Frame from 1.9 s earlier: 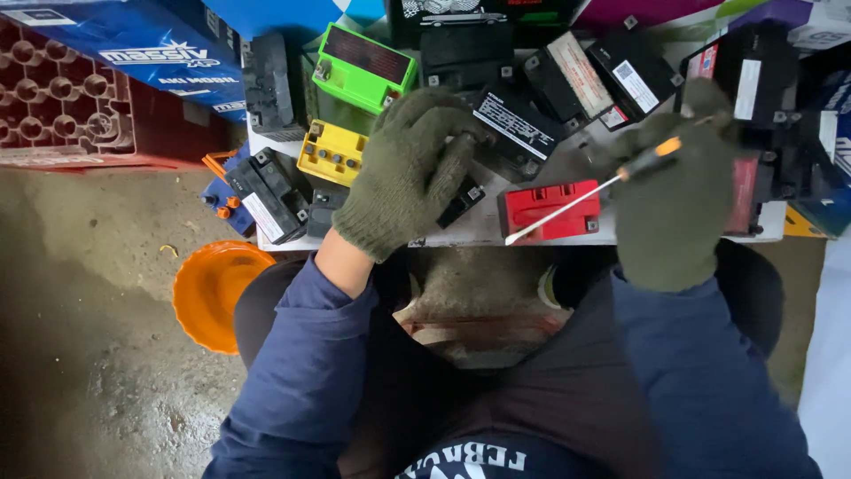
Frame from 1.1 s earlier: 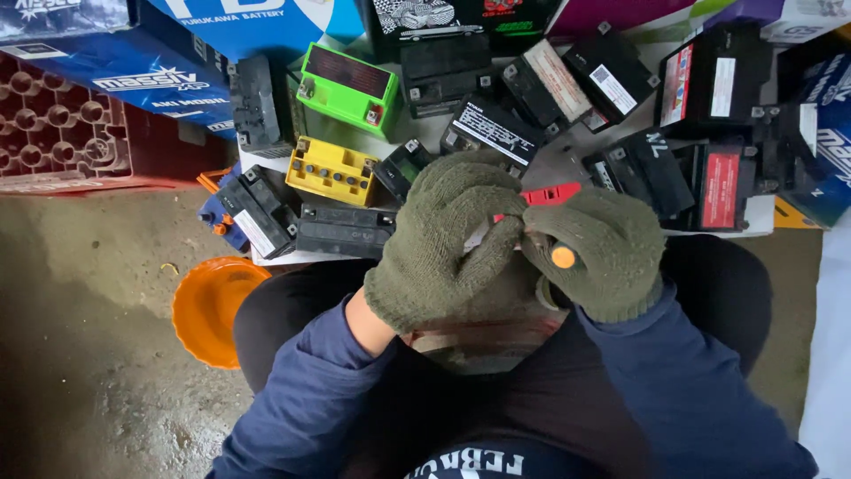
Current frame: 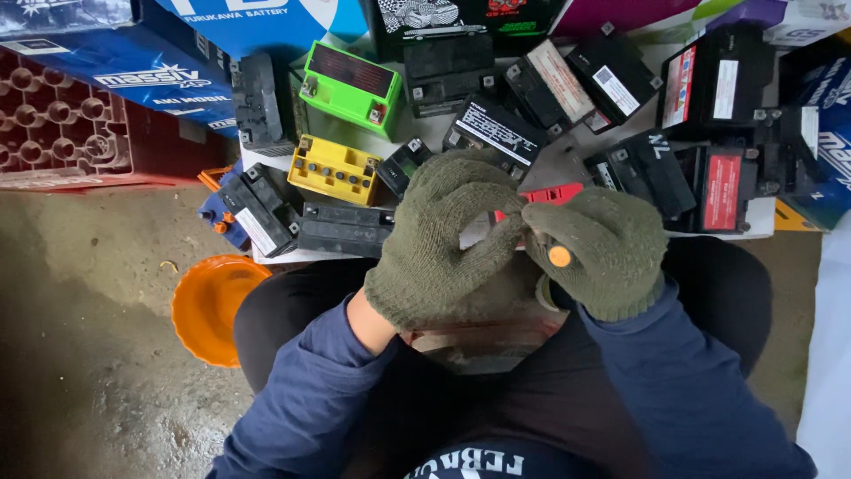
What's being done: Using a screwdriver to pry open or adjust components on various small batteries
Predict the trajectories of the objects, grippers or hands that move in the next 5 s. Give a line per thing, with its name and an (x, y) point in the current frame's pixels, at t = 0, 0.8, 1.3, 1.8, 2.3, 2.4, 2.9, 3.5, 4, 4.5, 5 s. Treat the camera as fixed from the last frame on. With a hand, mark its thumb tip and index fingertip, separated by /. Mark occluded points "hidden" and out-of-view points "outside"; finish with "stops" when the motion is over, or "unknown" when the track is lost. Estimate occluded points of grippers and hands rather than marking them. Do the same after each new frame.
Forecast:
orange and gray screwdriver: (560, 255) (552, 161) (555, 148) (557, 150) (632, 170) (625, 171) (580, 176) (517, 205) (507, 222) (517, 236) (536, 215)
left hand: (517, 223)/(519, 200) (412, 122)/(413, 119) (416, 116)/(422, 107) (417, 120)/(423, 107) (395, 166)/(410, 130) (401, 159)/(411, 139) (396, 174)/(405, 148) (405, 178)/(413, 164) (418, 186)/(413, 141) (427, 192)/(416, 131) (428, 192)/(416, 127)
right hand: (530, 222)/(530, 212) (529, 169)/(532, 157) (524, 159)/(530, 148) (526, 161)/(530, 146) (629, 128)/(639, 97) (670, 117)/(669, 90) (621, 161)/(658, 143) (524, 215)/(542, 199) (536, 228)/(549, 203) (540, 261)/(558, 232) (554, 226)/(585, 193)

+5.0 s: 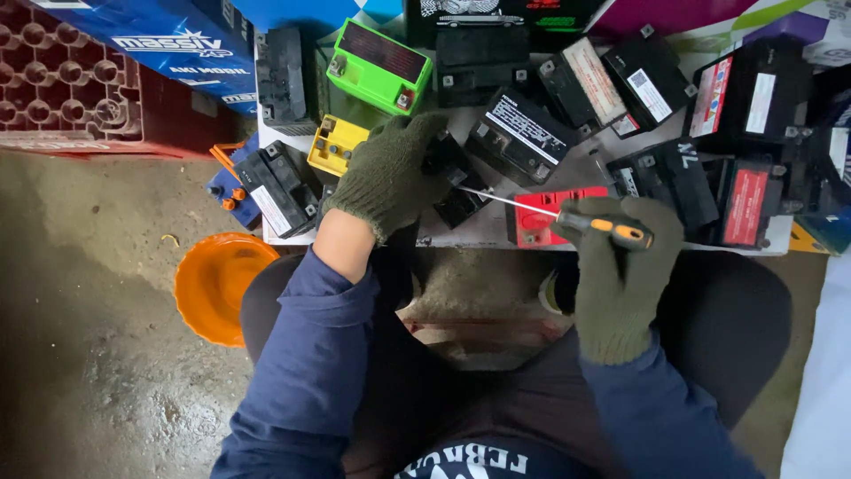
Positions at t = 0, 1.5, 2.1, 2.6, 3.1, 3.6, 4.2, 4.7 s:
orange and gray screwdriver: (561, 217) (563, 204) (564, 202) (569, 200) (575, 202) (554, 225) (538, 230) (549, 224)
left hand: (448, 185)/(442, 118) (446, 185)/(446, 121) (449, 180)/(444, 118) (448, 181)/(444, 117) (439, 169)/(428, 133) (432, 213)/(432, 190) (448, 241)/(443, 200) (478, 245)/(443, 188)
right hand: (579, 230)/(614, 199) (576, 210)/(618, 195) (576, 210)/(623, 189) (576, 211)/(628, 187) (583, 212)/(635, 186) (574, 224)/(626, 201) (562, 230)/(615, 208) (560, 227)/(615, 207)

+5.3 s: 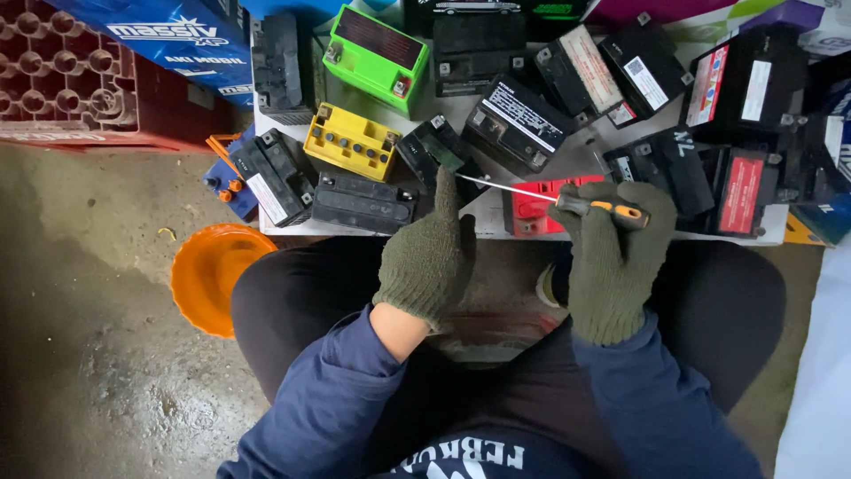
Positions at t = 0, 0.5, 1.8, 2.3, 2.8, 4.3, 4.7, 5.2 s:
orange and gray screwdriver: (558, 201) (553, 207) (549, 210) (546, 219) (530, 226) (558, 212) (583, 215) (572, 226)
left hand: (472, 221)/(448, 170) (478, 240)/(442, 205) (467, 231)/(431, 173) (468, 229)/(431, 171) (468, 228)/(432, 169) (466, 233)/(437, 176) (456, 237)/(438, 177) (473, 232)/(450, 196)
right hand: (562, 209)/(620, 189) (557, 213)/(615, 196) (564, 220)/(605, 205) (552, 235)/(580, 220) (556, 250)/(578, 235) (588, 226)/(599, 199) (618, 198)/(626, 168) (596, 200)/(623, 166)

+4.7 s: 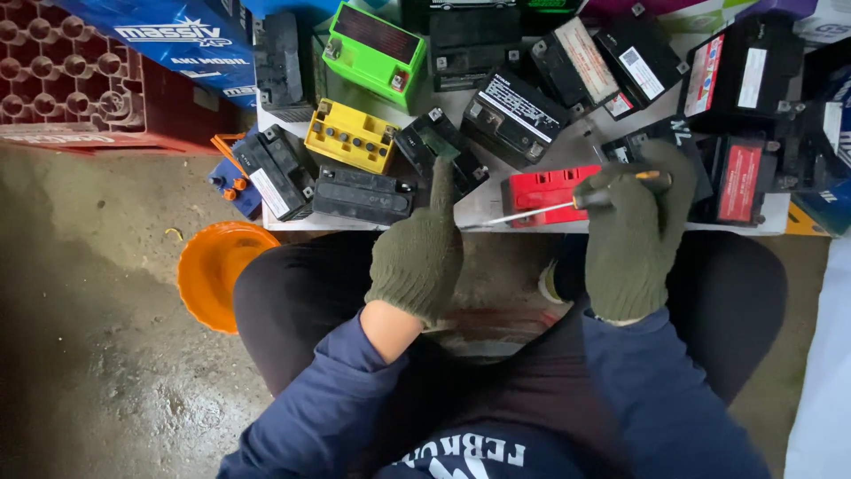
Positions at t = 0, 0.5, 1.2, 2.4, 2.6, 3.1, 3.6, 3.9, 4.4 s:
orange and gray screwdriver: (576, 202) (566, 213) (504, 223) (479, 176) (532, 184) (530, 178) (529, 177) (529, 172) (496, 173)
left hand: (452, 227)/(434, 169) (468, 221)/(446, 188) (457, 225)/(434, 168) (456, 227)/(431, 179) (458, 225)/(435, 189) (463, 221)/(439, 195) (458, 224)/(437, 181) (463, 217)/(439, 185) (467, 211)/(461, 159)
right hand: (610, 184)/(618, 155) (588, 186)/(614, 153) (477, 222)/(480, 194) (448, 182)/(451, 152) (445, 197)/(450, 177) (436, 185)/(447, 163) (445, 175)/(455, 155) (441, 172)/(452, 156) (470, 184)/(475, 170)

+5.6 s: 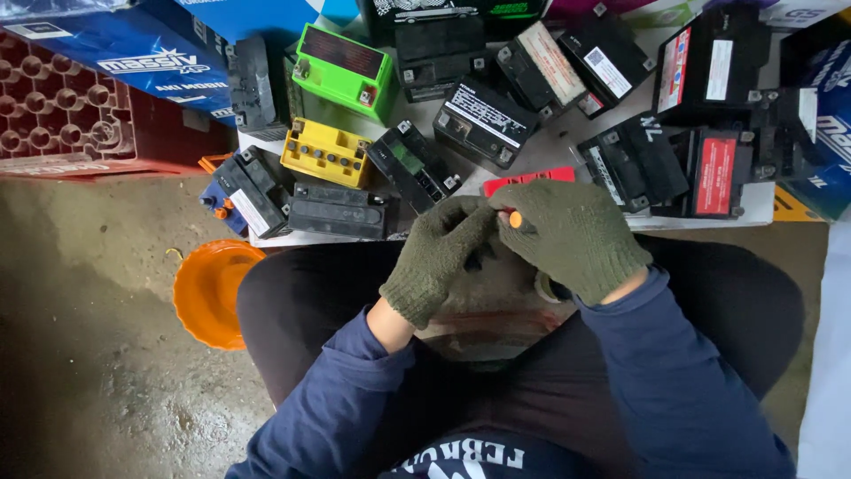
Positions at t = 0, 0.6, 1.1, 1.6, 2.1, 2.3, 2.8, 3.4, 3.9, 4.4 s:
orange and gray screwdriver: (520, 222) (512, 222) (545, 175) (539, 158) (543, 152) (546, 150) (541, 155) (541, 151) (542, 145) (549, 139)
right hand: (497, 215)/(497, 194) (488, 217)/(491, 198) (528, 178)/(520, 166) (511, 155)/(523, 148) (529, 148)/(528, 140) (524, 151)/(527, 139) (512, 157)/(522, 139) (512, 153)/(524, 136) (509, 143)/(521, 124) (515, 138)/(530, 114)

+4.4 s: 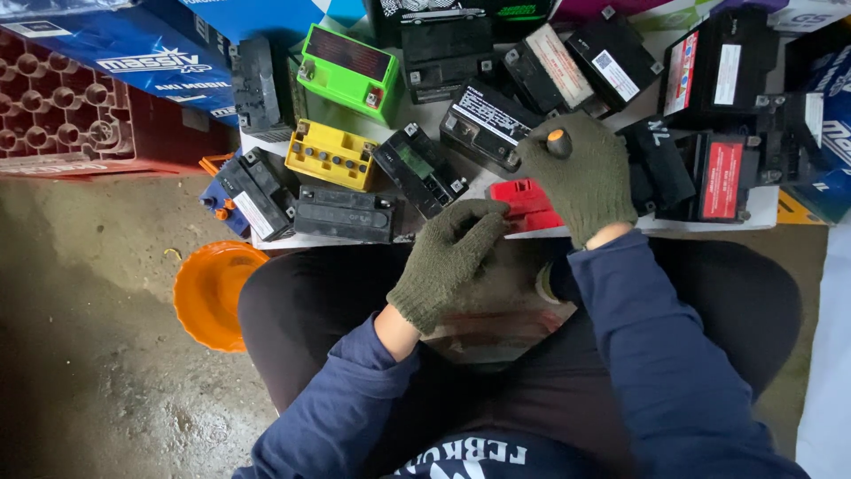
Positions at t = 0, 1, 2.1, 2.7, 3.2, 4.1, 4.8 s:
orange and gray screwdriver: (558, 142) (584, 133) (564, 141) (496, 180) (484, 192) (482, 186) (483, 205)
left hand: (496, 209)/(503, 204) (495, 215)/(502, 203) (399, 154)/(416, 128) (400, 135)/(393, 133) (401, 139)/(399, 128) (399, 139)/(401, 119) (402, 141)/(406, 122)
right hand: (524, 141)/(539, 117) (545, 132)/(567, 98) (606, 128)/(630, 97) (514, 201)/(550, 145) (495, 208)/(488, 188) (485, 199)/(481, 186) (499, 220)/(530, 178)

